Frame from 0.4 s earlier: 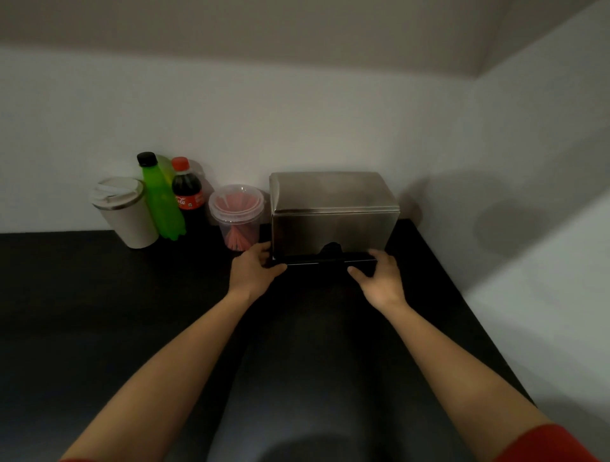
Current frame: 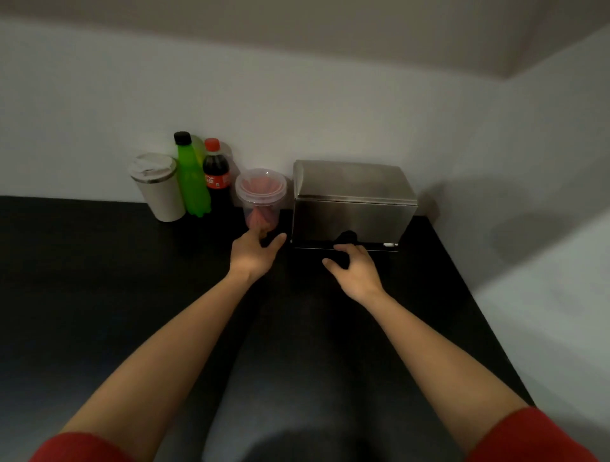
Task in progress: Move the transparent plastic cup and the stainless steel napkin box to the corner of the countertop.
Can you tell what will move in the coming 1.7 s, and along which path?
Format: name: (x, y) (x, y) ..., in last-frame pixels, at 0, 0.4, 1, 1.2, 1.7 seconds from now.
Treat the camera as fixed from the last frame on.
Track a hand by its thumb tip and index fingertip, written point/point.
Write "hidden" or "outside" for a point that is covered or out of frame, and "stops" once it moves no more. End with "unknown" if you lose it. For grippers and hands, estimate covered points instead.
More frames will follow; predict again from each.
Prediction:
left hand: (282, 234)/(269, 226) (240, 208)/(225, 197) (242, 188)/(243, 190) (242, 186)/(241, 182) (243, 186)/(241, 183)
right hand: (325, 259)/(335, 245) (259, 242)/(276, 222) (246, 214)/(271, 189) stops

